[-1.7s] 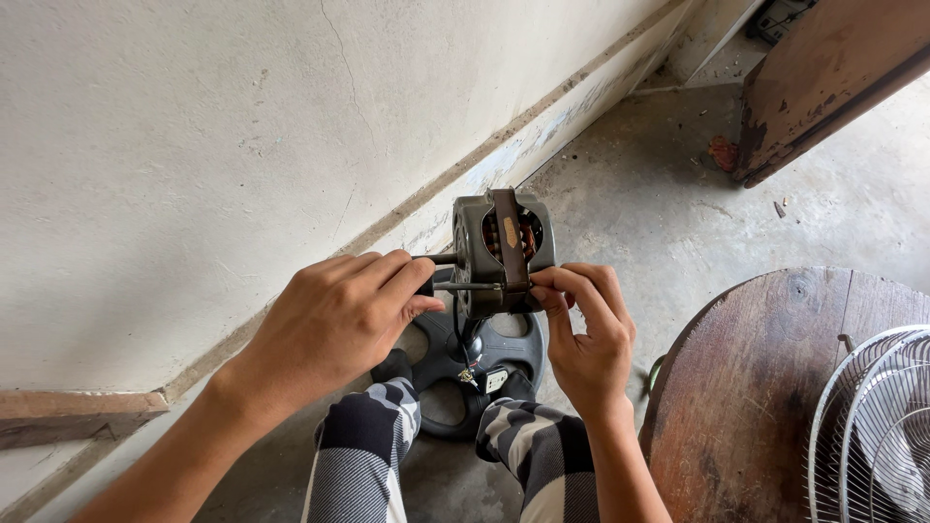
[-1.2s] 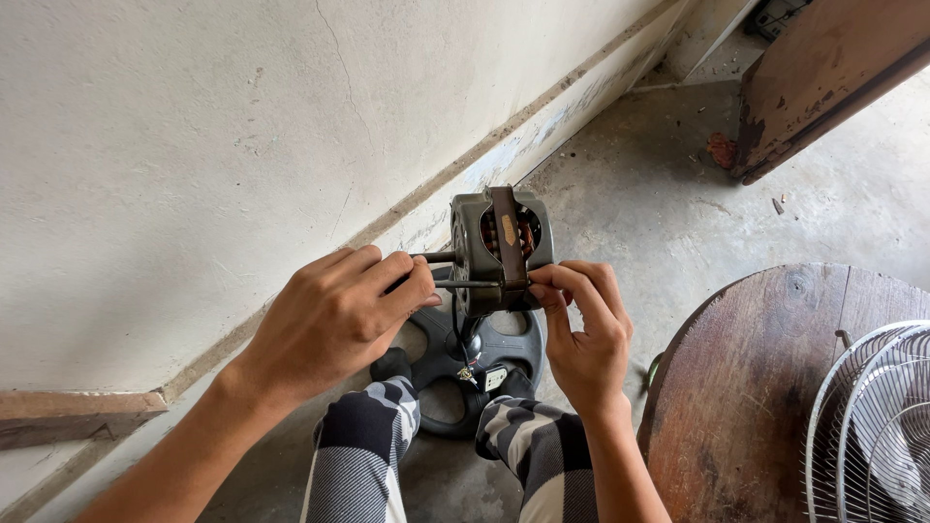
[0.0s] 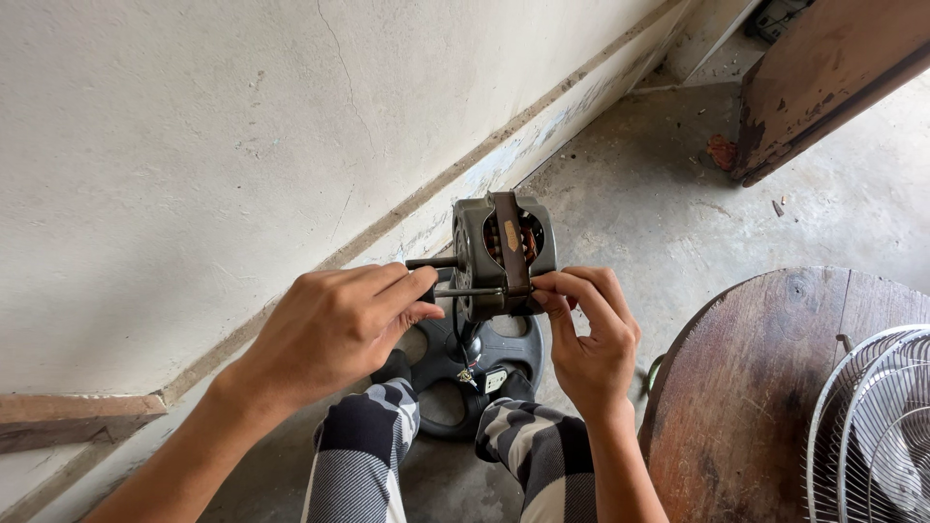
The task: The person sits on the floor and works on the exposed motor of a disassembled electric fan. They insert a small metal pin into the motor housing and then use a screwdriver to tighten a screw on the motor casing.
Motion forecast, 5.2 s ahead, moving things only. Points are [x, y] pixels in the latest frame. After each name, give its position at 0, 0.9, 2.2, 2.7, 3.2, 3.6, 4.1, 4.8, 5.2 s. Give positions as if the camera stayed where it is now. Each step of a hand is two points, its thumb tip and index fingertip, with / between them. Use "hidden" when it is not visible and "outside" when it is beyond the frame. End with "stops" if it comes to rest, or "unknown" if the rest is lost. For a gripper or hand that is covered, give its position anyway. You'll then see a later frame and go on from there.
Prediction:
black-handled screwdriver: [430, 293] [431, 294] [439, 291] [441, 294] [427, 293] [428, 290] [429, 292] [431, 293] [438, 346]
left hand: [420, 312]/[430, 282] [435, 313]/[427, 278] [435, 312]/[442, 274] [417, 301]/[438, 281] [423, 318]/[417, 285] [416, 319]/[418, 298] [417, 317]/[420, 281] [413, 308]/[423, 277] [435, 371]/[439, 340]
right hand: [539, 288]/[537, 276] [538, 285]/[541, 272] [539, 284]/[540, 271] [535, 284]/[538, 271] [535, 285]/[537, 272] [534, 283]/[539, 271] [537, 285]/[541, 271] [536, 285]/[541, 272] [542, 343]/[547, 316]

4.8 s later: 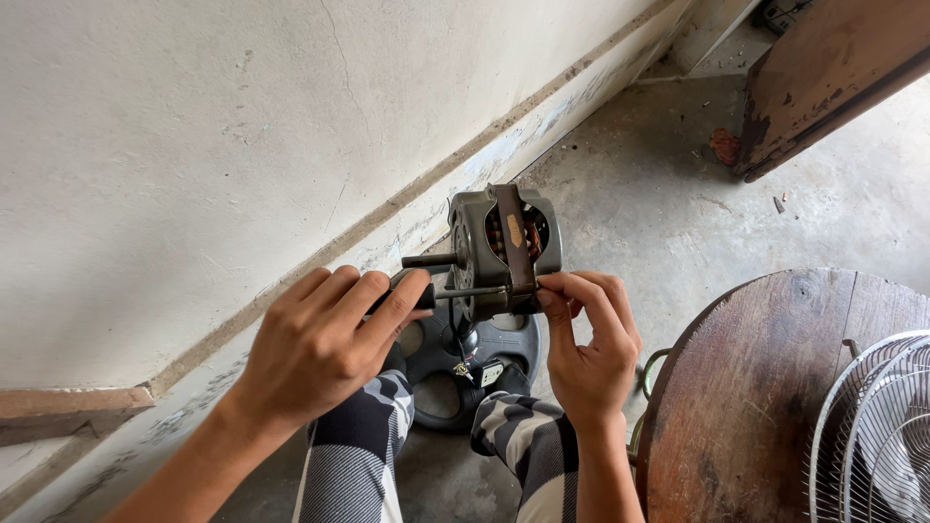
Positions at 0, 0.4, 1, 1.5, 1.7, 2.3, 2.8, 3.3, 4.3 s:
black-handled screwdriver: [429, 296] [436, 352] outside outside outside outside outside [436, 482] [439, 301]
left hand: [410, 311]/[421, 280] [433, 380]/[437, 345] outside/[508, 500] outside outside outside outside [446, 491]/[454, 485] [449, 310]/[442, 301]
right hand: [540, 290]/[546, 276] [545, 352]/[551, 324] [542, 508]/[544, 473] outside outside outside outside [521, 464]/[516, 442] [537, 291]/[544, 270]

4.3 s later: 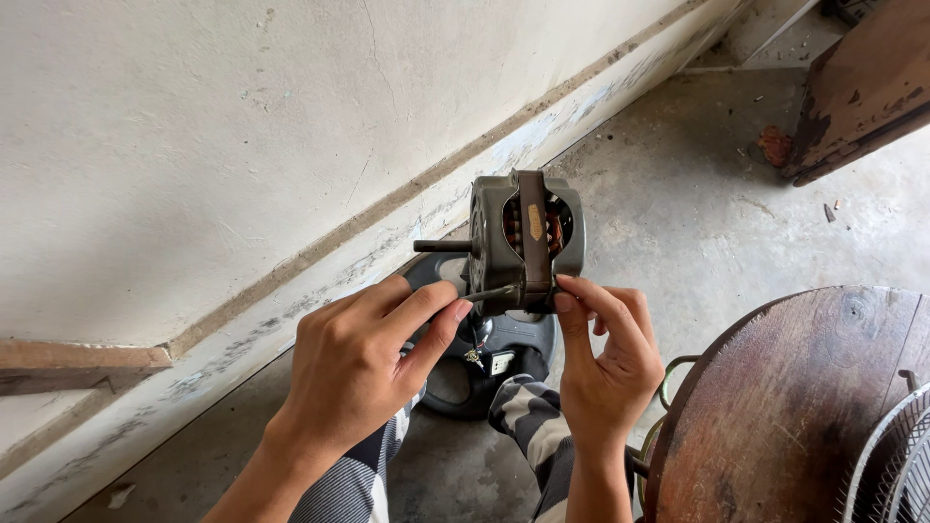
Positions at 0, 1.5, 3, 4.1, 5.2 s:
left hand: [461, 313]/[453, 302] [461, 310]/[451, 295] [417, 309]/[413, 306] [433, 313]/[436, 275] [432, 320]/[418, 283]

